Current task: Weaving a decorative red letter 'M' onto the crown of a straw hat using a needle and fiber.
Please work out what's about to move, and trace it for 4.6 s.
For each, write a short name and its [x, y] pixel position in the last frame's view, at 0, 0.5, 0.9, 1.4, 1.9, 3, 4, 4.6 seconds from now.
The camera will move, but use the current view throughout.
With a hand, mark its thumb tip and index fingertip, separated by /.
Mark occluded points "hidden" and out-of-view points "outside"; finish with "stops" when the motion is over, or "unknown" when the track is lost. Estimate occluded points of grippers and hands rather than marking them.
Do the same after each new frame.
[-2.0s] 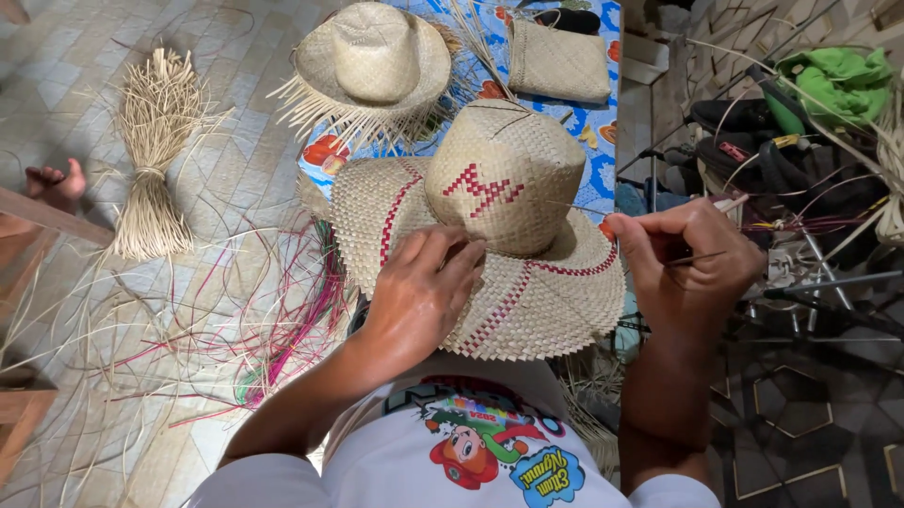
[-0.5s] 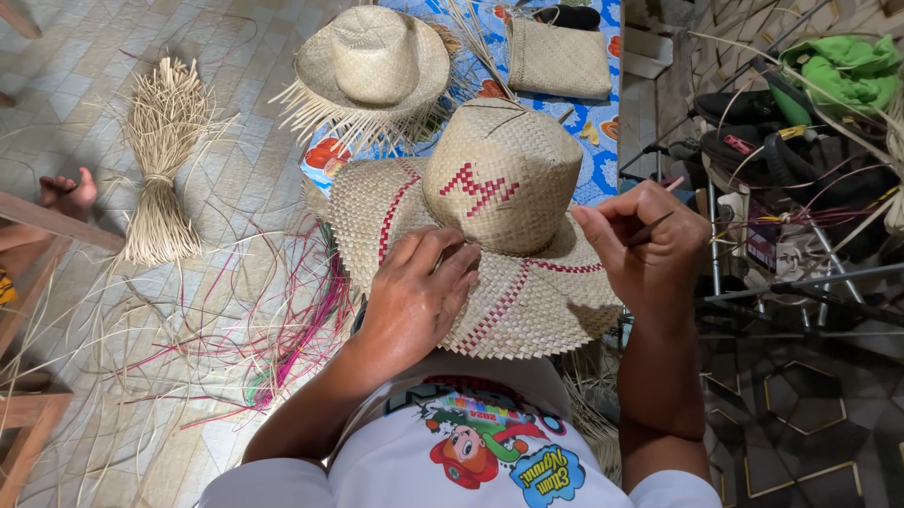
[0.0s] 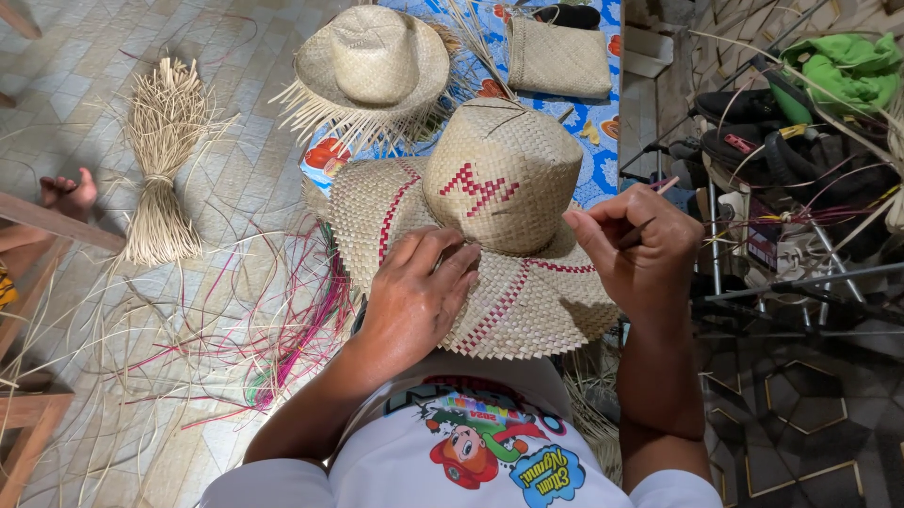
red fiber strip: [562, 214] [556, 217] [561, 221] [568, 227] [565, 203] [496, 225] [480, 229] [339, 185]
dark pointed weaving tool: [624, 236] [622, 239] [620, 241] [625, 256] [639, 188] [539, 210] [549, 208] [536, 204]
left hand: [474, 269]/[478, 251] [474, 268]/[478, 251] [480, 265]/[485, 237] [474, 258]/[486, 237] [466, 251]/[488, 234] [477, 238]/[460, 231] [454, 235]/[464, 237] [234, 172]/[232, 185]
right hand: [570, 208]/[585, 223] [567, 211]/[581, 225] [571, 216]/[584, 231] [576, 228]/[593, 245] [579, 197]/[591, 207] [519, 218]/[542, 219] [532, 212]/[541, 212] [505, 229]/[547, 214]

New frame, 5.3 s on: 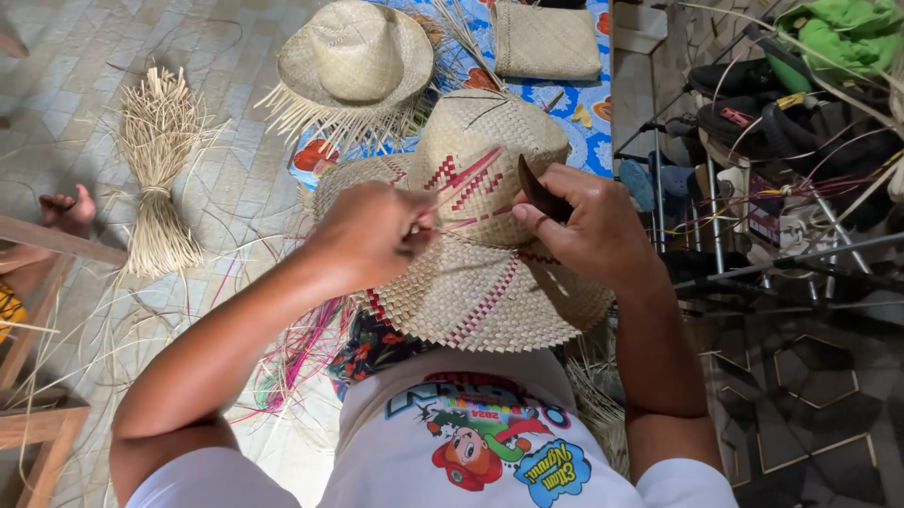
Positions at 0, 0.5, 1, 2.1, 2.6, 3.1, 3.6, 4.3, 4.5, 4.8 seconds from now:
straw hat with red pattern: [469, 226] [471, 227] [468, 225] [472, 227] [471, 228] [482, 223] [462, 249] [462, 249] [462, 249] [456, 223]
red fiber strip: [463, 175] [445, 130] [431, 131] [453, 119] [461, 114] [498, 153] [559, 187] [525, 181] [609, 106] [537, 169]
dark pointed weaving tool: [541, 192] [541, 188] [543, 189] [499, 235] [497, 234] [500, 232] [531, 215] [595, 180] [672, 164] [654, 175]
left hand: [420, 239]/[429, 236] [457, 225]/[463, 225] [430, 222]/[439, 226] [462, 230]/[463, 229] [462, 226]/[468, 224] [472, 225]/[476, 222] [521, 209]/[498, 201] [535, 192]/[469, 211] [424, 187]/[400, 210] [460, 279]/[459, 247]
right hand: [521, 205]/[526, 209] [516, 197]/[518, 204] [515, 200]/[520, 205] [531, 267]/[510, 233] [537, 270]/[507, 225] [536, 263]/[510, 223] [608, 180]/[603, 209] [528, 179]/[534, 181] [603, 141]/[609, 158] [567, 160]/[593, 179]

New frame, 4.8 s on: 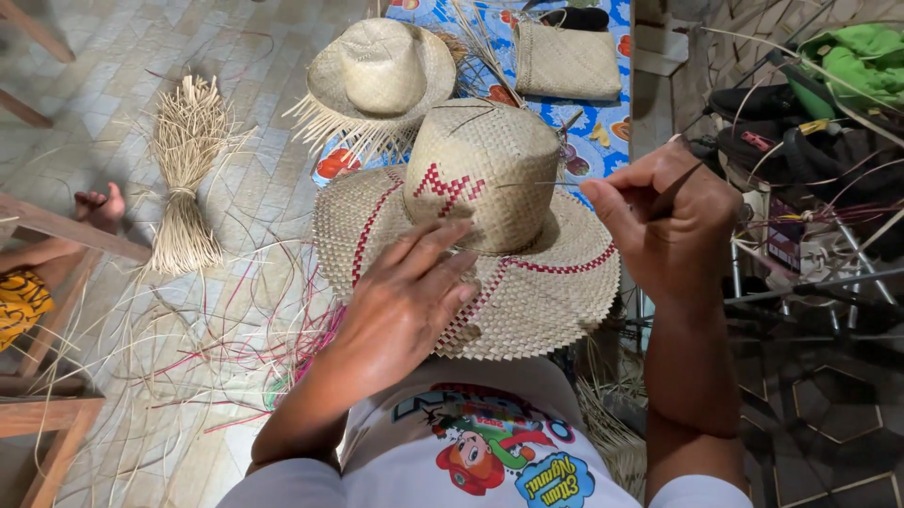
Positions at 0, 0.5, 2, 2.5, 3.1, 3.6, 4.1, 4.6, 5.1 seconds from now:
red fiber strip: [554, 183] [544, 182] [556, 185] [565, 184] [563, 187] [571, 182] [571, 182] [570, 183] [574, 172]
dark pointed weaving tool: [671, 193] [645, 193] [654, 191] [664, 192] [656, 197] [670, 194] [669, 194] [665, 192] [667, 172]
left hand: [473, 287]/[474, 256] [487, 313]/[491, 272] [488, 317]/[494, 274] [463, 309]/[470, 279] [462, 285]/[470, 252] [437, 219]/[473, 191] [448, 209]/[489, 187] [456, 209]/[498, 190] [464, 211]/[503, 195]
right hand: [583, 176]/[609, 195] [568, 173]/[595, 198] [585, 177]/[606, 200] [596, 176]/[614, 202] [588, 177]/[611, 204] [599, 171]/[620, 198] [599, 170]/[620, 197] [603, 174]/[622, 198] [600, 160]/[625, 187]

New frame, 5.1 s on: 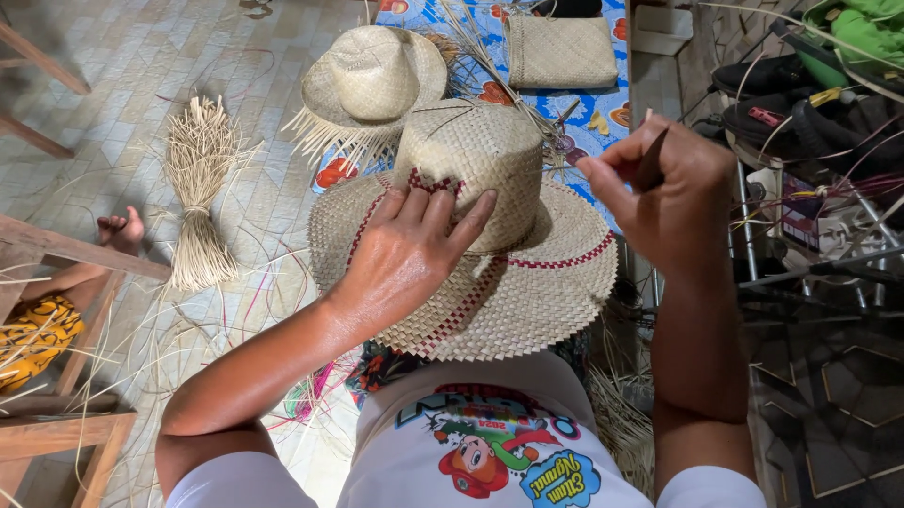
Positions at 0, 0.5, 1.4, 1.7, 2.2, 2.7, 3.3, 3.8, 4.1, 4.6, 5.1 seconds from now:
red fiber strip: [557, 168] [552, 156] [495, 196] [499, 189] [461, 220] [477, 213] [406, 259] [518, 146] [499, 146] [421, 157] [423, 148]
dark pointed weaving tool: [650, 162] [641, 123] [583, 138] [551, 158] [549, 164] [547, 157] [548, 157] [546, 148] [548, 151] [556, 147] [572, 150]
left hand: [450, 215]/[487, 196] [447, 214]/[489, 193] [479, 230]/[438, 214] [485, 217]/[465, 219] [400, 263]/[407, 278] [452, 241]/[455, 239] [261, 346]/[286, 340] [476, 218]/[466, 198] [476, 215]/[466, 213] [419, 232]/[428, 237] [425, 239]/[418, 239]
right hand: [582, 154]/[608, 180] [568, 143]/[593, 152] [525, 173]/[547, 167] [514, 175]/[517, 168] [519, 168]/[530, 170] [522, 169]/[533, 171] [530, 179]/[548, 178] [521, 172]/[524, 170] [520, 170]/[525, 174] [527, 164]/[524, 171] [534, 169]/[540, 176]

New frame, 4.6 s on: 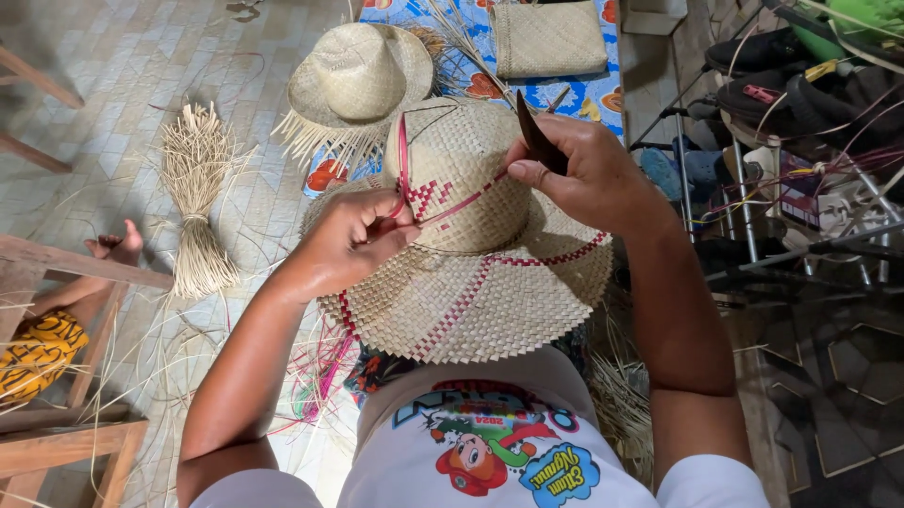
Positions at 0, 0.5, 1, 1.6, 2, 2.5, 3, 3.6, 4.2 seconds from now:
red fiber strip: [404, 155] [406, 146] [405, 145] [410, 151] [379, 111] [376, 127] [440, 153] [460, 145] [460, 145]
dark pointed weaving tool: [538, 138] [555, 140] [581, 133] [552, 170] [528, 198] [520, 195] [506, 198] stops
left hand: [406, 231]/[415, 236] [413, 237]/[406, 238] [409, 238]/[399, 239] [414, 245]/[410, 240] [337, 178]/[345, 196] [333, 174]/[323, 201] [406, 184]/[399, 200] [422, 213]/[419, 205] [424, 210]/[423, 206]
right hand: [510, 157]/[508, 165] [517, 162]/[524, 168] [592, 155]/[576, 184] [569, 182]/[555, 192] [551, 215]/[523, 179] [551, 216]/[523, 182] [540, 220]/[505, 183] stops

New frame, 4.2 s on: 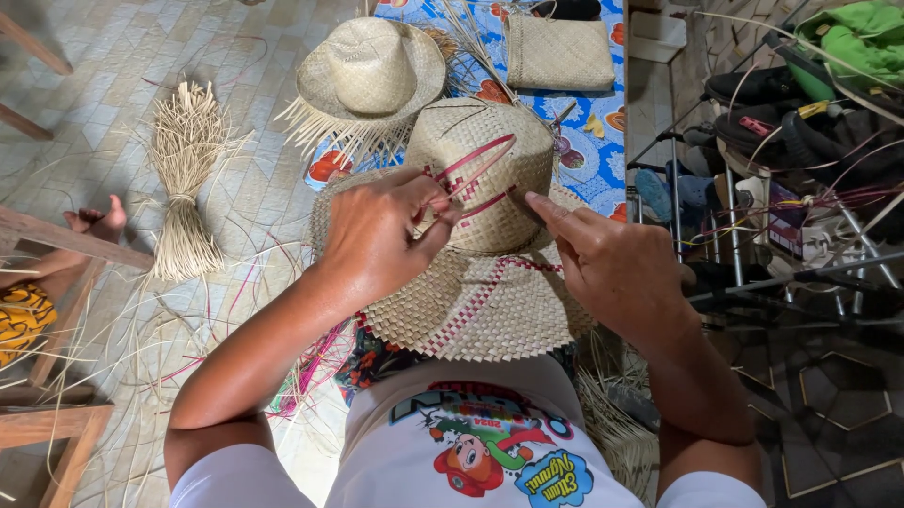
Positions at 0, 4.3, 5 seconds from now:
straw hat with red pattern: [472, 234] [439, 232] [443, 230]
red fiber strip: [487, 148] [437, 147] [473, 179]
dark pointed weaving tool: [524, 203] hidden [598, 285]
left hand: [445, 210]/[444, 205] [400, 211]/[395, 208] [464, 274]/[455, 272]
right hand: [555, 227]/[526, 194] outside [559, 272]/[553, 278]

